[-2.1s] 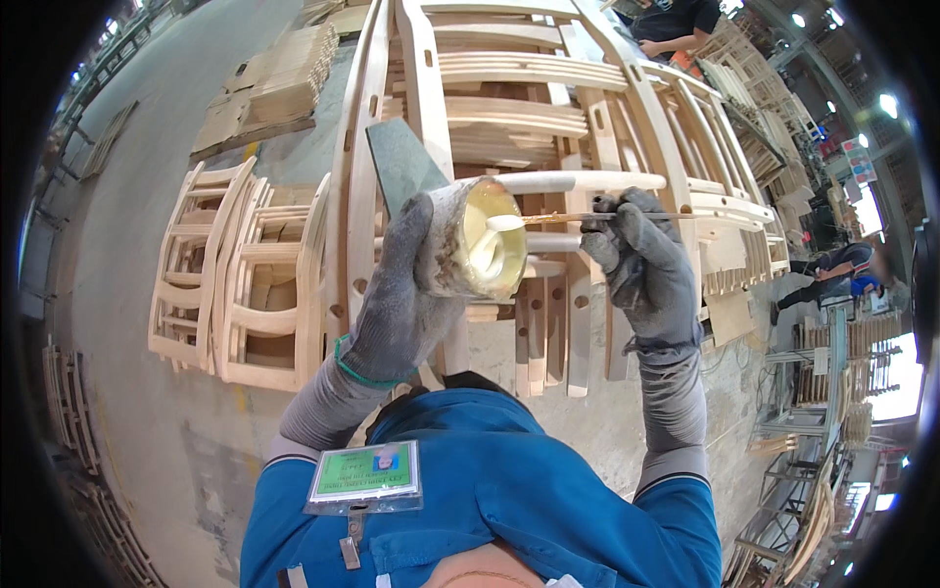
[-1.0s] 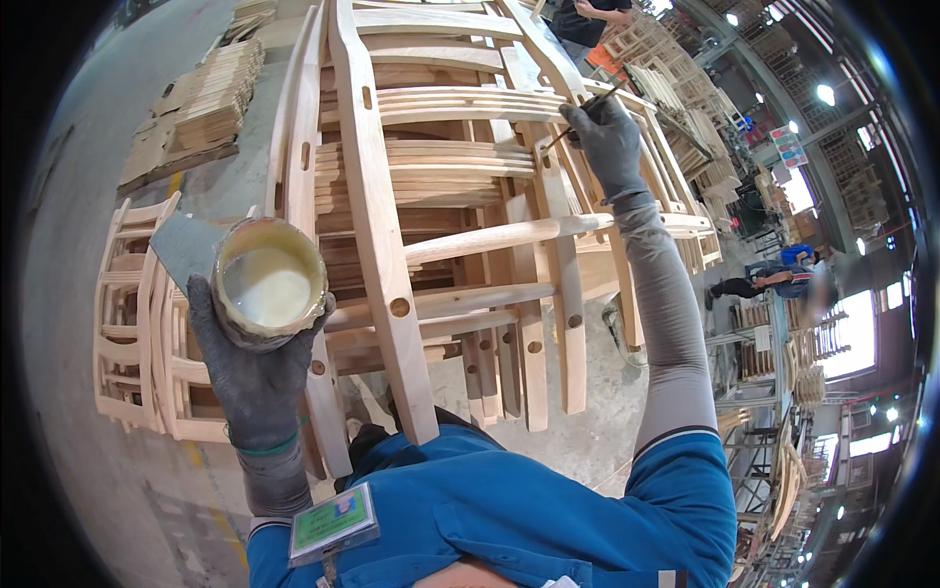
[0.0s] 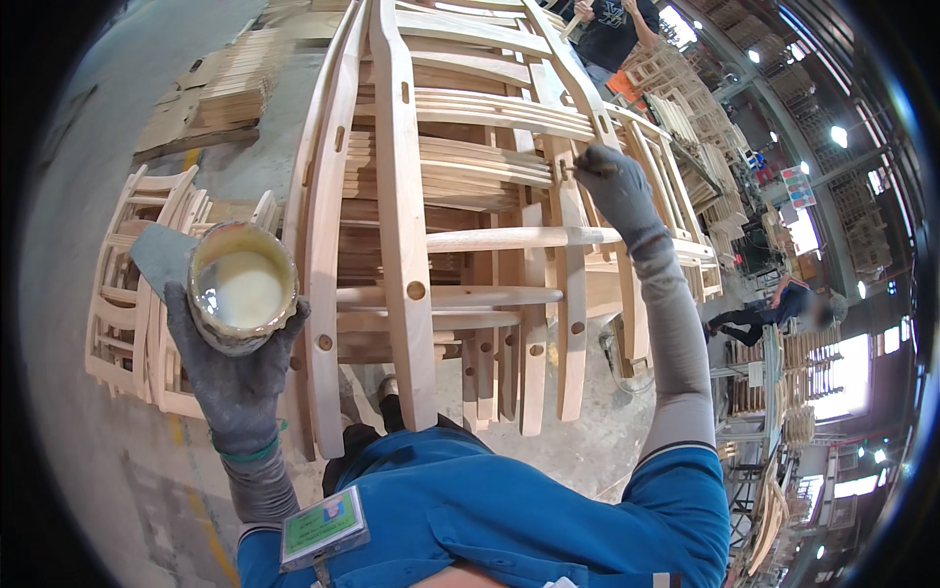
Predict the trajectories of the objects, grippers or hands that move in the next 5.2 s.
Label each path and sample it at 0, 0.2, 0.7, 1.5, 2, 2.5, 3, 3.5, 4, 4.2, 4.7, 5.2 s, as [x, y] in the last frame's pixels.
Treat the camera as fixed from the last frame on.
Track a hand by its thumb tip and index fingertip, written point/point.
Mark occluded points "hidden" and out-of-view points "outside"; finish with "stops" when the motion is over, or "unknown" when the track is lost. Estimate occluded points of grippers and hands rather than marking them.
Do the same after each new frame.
white glue cup: [241, 285] [256, 301] [273, 357] [261, 318] [221, 343] [217, 341] [205, 346] [260, 364] [240, 400] [268, 396] [211, 400] [183, 420]
thin wooden glue stick: [590, 166] [607, 185] [419, 322] [407, 78] [392, 68] [383, 88] [376, 98] [381, 340] [389, 486] [398, 439] [371, 314] [328, 311]
flat grey-green scraper sheet: [162, 254] [167, 264] [173, 306] [184, 288] [155, 325] [149, 326] [139, 334] [178, 315] [141, 370] [160, 344] [133, 381] [119, 417]
left hand: [173, 301]/[215, 247] [187, 313]/[225, 260] [199, 349]/[252, 300] [202, 338]/[233, 289] [166, 362]/[197, 316] [166, 361]/[193, 315] [154, 362]/[182, 313] [231, 403]/[206, 315] [200, 433]/[204, 363] [201, 417]/[220, 354] [184, 441]/[156, 380] [184, 462]/[141, 420]
right hand: [578, 168]/[584, 163] [599, 190]/[595, 178] [405, 347]/[398, 313] [411, 56]/[412, 65] [367, 72]/[373, 79] [365, 93]/[372, 94] [367, 107]/[367, 106] [383, 357]/[380, 328] [462, 526]/[456, 514] [451, 460]/[462, 438] [368, 318]/[365, 303] [314, 335]/[322, 317]

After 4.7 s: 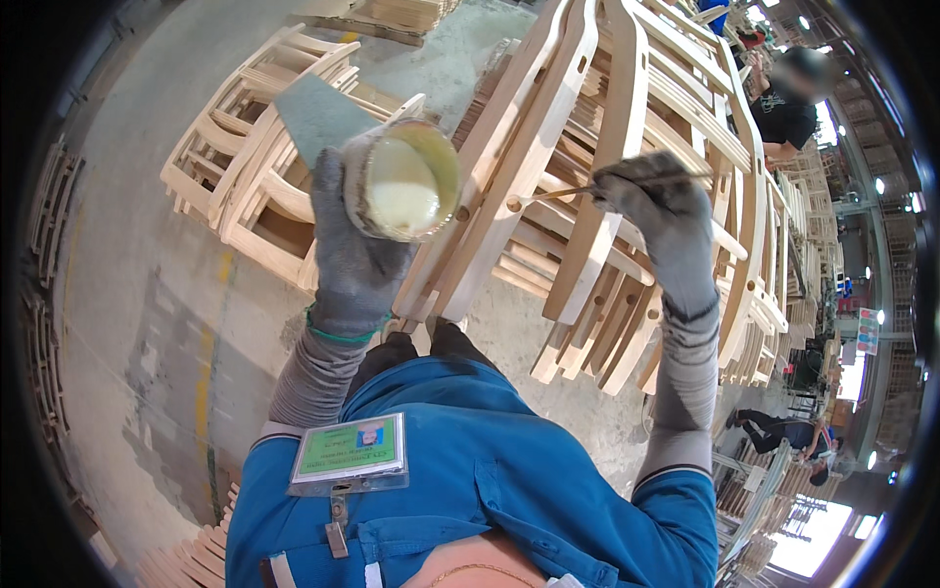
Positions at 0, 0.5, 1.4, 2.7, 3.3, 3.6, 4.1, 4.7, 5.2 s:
white glue cup: [402, 181] [338, 192] [347, 206] [616, 303] [469, 215] [456, 217] [438, 223] [380, 250] [432, 281]
thin wooden glue stick: [614, 185] [561, 171] [567, 185] [670, 403] [741, 323] [735, 319] [734, 318] [755, 349] [694, 350]
flat grey-green scraper sheet: [320, 118] [256, 151] [264, 155] [556, 214] [402, 151] [386, 153] [361, 160] [293, 228] [364, 270]
left hand: [342, 201]/[339, 137] [310, 231]/[274, 174] [345, 237]/[282, 179] [537, 265]/[605, 251] [414, 205]/[464, 155] [396, 203]/[456, 156] [393, 210]/[440, 155] [331, 262]/[351, 211] [454, 301]/[392, 268]
right hand: [614, 185]/[610, 176] [536, 183]/[546, 175] [535, 189]/[553, 190] [689, 421]/[699, 409] [743, 314]/[740, 316] [730, 308]/[728, 313] [732, 303]/[726, 316] [741, 372]/[749, 356] [684, 356]/[692, 343]

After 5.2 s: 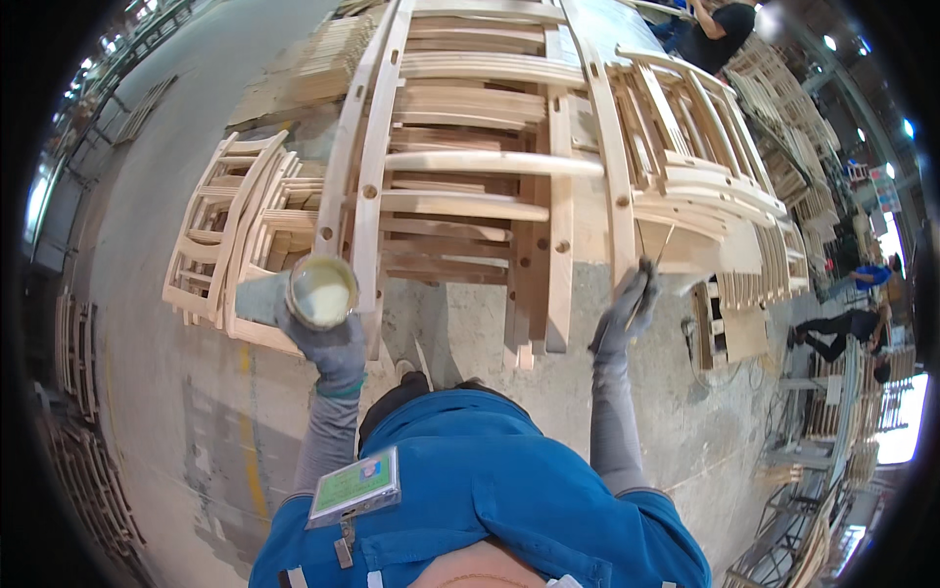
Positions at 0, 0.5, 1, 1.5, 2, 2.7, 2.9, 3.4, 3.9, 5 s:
white glue cup: [320, 293] [454, 260] [421, 239] [449, 237] [394, 241] [350, 247] [340, 244] [305, 254] [270, 263] [228, 301]
thin wooden glue stick: [651, 270] [607, 301] [555, 357] [570, 318] [621, 236] [613, 234] [610, 235] [514, 261] [388, 337] [317, 185]
flat grey-green scraper sheet: [261, 298] [371, 197] [329, 237] [359, 196] [310, 213] [265, 227] [255, 225] [230, 239] [209, 290] [175, 325]
left hand: [346, 304]/[285, 292] [370, 236]/[421, 212] [367, 247]/[404, 202] [409, 269]/[392, 203] [361, 271]/[339, 225] [377, 283]/[294, 233] [335, 274]/[281, 237] [325, 291]/[258, 248] [228, 285]/[248, 231] [237, 314]/[200, 317]
right hand: [639, 281]/[646, 264] [628, 322]/[641, 294] [553, 375]/[563, 365] [603, 326]/[616, 307] [613, 230]/[618, 232] [598, 223]/[608, 237] [592, 224]/[602, 239] [547, 251]/[553, 236] [433, 386]/[408, 333] [304, 205]/[311, 200]

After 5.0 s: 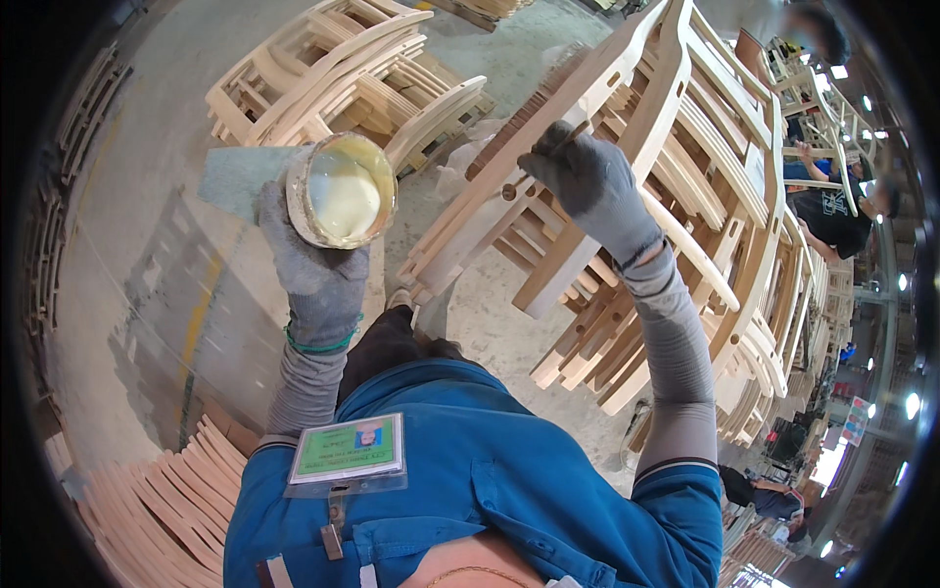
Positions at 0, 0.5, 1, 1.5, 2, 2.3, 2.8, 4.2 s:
white glue cup: [341, 191] [358, 171] [417, 148] [500, 172] [509, 153] [474, 144] [469, 132] [586, 176]
thin wooden glue stick: [555, 153] [548, 166] [621, 182] [625, 186] [690, 91] [679, 66] [669, 64] [712, 200]
flat grey-green scraper sheet: [244, 179] [264, 149] [328, 84] [418, 78] [437, 85] [400, 86] [391, 78] [526, 78]
left hand: [353, 220]/[281, 183] [376, 206]/[300, 146] [415, 199]/[364, 104] [483, 208]/[459, 108] [458, 133]/[480, 115] [470, 148]/[433, 112] [403, 101]/[451, 88] [556, 150]/[553, 119]
right hand: [529, 162]/[531, 158] [518, 175]/[530, 173] [629, 185]/[635, 165] [673, 193]/[655, 184] [722, 89]/[705, 88] [683, 52]/[679, 61] [659, 63]/[658, 66] [747, 216]/[734, 203]

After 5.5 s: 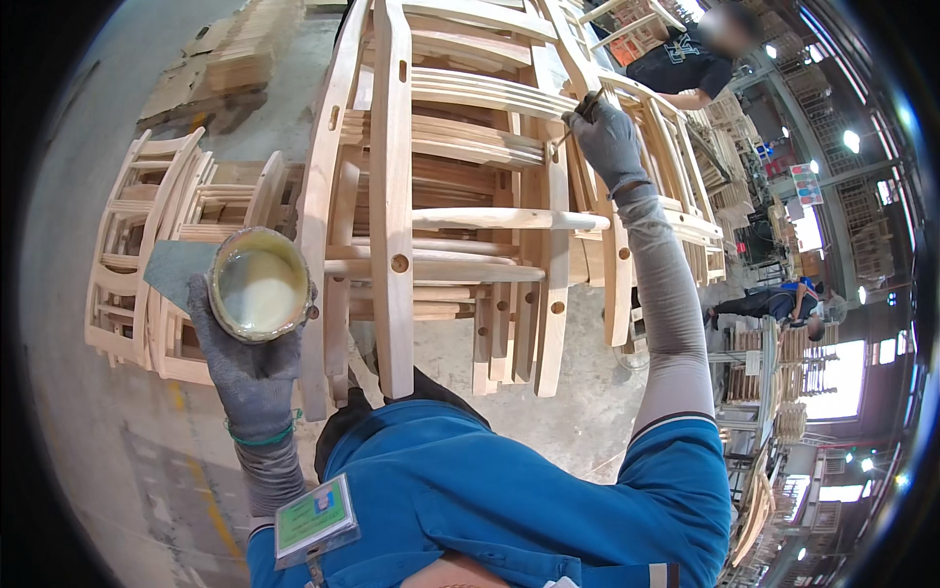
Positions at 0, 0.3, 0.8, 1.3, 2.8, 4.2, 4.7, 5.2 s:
white glue cup: [260, 285] [249, 287] [241, 296] [307, 329] [229, 314] [729, 354] [746, 259] [694, 188]
thin wooden glue stick: [579, 119] [578, 116] [572, 138] [639, 205] [609, 153] [757, 390] [772, 299] [750, 224]
flat grey-green scraper sheet: [178, 269] [170, 272] [158, 282] [204, 280] [140, 299] [731, 318] [742, 228] [686, 157]
left hand: [195, 294]/[233, 251] [187, 295]/[226, 250] [177, 308]/[214, 261] [249, 352]/[255, 277] [169, 319]/[203, 260] [730, 331]/[736, 335] [746, 256]/[744, 246] [689, 170]/[692, 170]
right hand: [566, 115]/[576, 111] [565, 115]/[575, 108] [566, 140]/[571, 134] [635, 207]/[640, 201] [621, 141]/[619, 142] [762, 396]/[762, 392] [775, 304]/[776, 301] [750, 224]/[751, 220]

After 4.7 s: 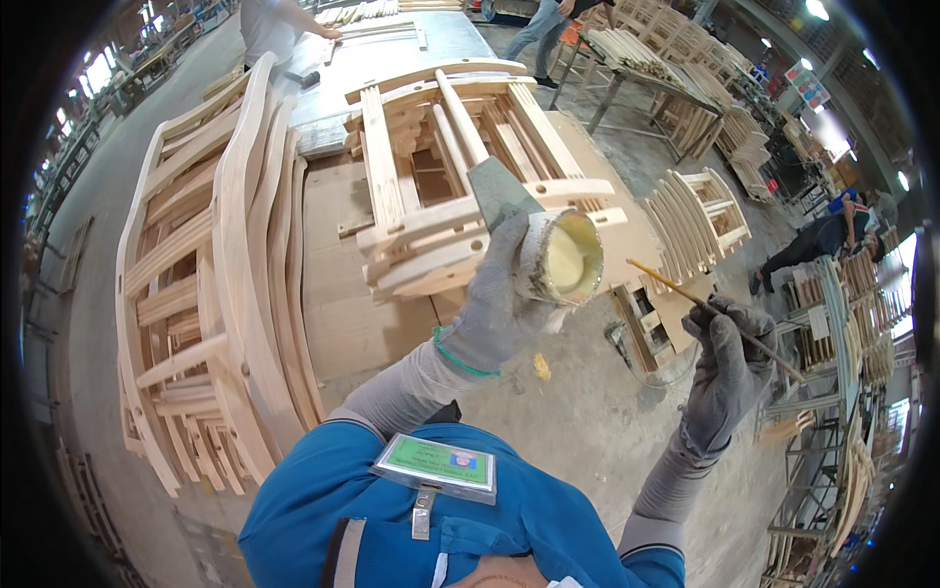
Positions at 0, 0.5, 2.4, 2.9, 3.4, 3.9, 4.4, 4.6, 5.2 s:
white glue cup: [560, 257] [411, 175] [436, 169] [434, 169] [465, 159] [470, 150] [409, 128] [368, 130] [340, 145]
thin wooden glue stick: [714, 313] [597, 155] [579, 150] [565, 149] [574, 128] [528, 123] [494, 35] [484, 26] [469, 33]
flat grey-green scraper sheet: [501, 191] [344, 149] [369, 144] [369, 144] [402, 131] [412, 125] [351, 115] [312, 119] [285, 134]
left hand: [531, 255]/[559, 221] [362, 162]/[402, 147] [386, 159]/[414, 146] [383, 161]/[412, 144] [418, 141]/[448, 138] [425, 134]/[458, 129] [365, 123]/[393, 112] [326, 129]/[345, 120] [302, 146]/[315, 136]
right hand: [725, 325]/[732, 313] [596, 154]/[597, 145] [568, 153]/[569, 158] [542, 157]/[558, 163] [566, 133]/[568, 126] [547, 110]/[534, 115] [491, 25]/[486, 33] [471, 16]/[478, 25] [457, 38]/[464, 39]

